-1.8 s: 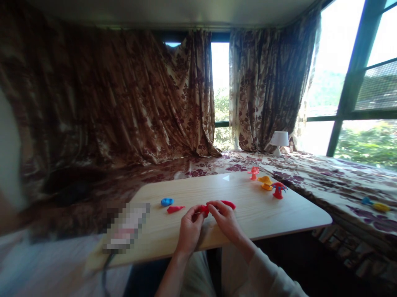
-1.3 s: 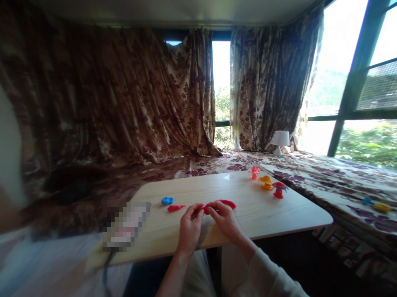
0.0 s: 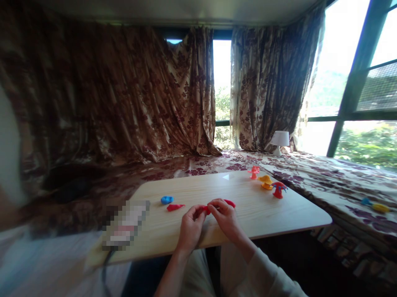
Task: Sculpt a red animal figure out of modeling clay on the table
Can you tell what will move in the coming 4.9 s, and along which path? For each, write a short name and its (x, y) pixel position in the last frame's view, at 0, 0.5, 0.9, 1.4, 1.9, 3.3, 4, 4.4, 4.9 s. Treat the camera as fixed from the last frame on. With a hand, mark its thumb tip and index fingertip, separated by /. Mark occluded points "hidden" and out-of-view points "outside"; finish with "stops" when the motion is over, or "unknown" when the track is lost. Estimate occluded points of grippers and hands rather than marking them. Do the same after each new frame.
left hand: (207, 211)/(207, 207) (207, 210)/(207, 207) (207, 210)/(207, 207) (206, 209)/(206, 206) (202, 207)/(203, 204) stops

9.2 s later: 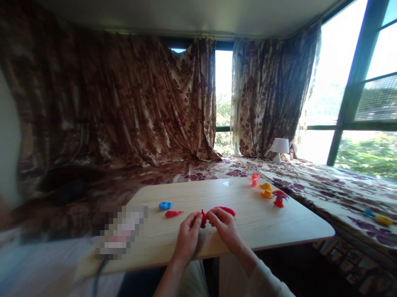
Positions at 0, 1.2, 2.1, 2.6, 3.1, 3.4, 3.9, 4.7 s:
right hand: (208, 213)/(208, 219) (207, 213)/(206, 218) (207, 213)/(205, 218) (204, 218)/(204, 212) (204, 220)/(205, 213) (204, 219)/(205, 212) (202, 221)/(203, 215) (205, 216)/(200, 214)

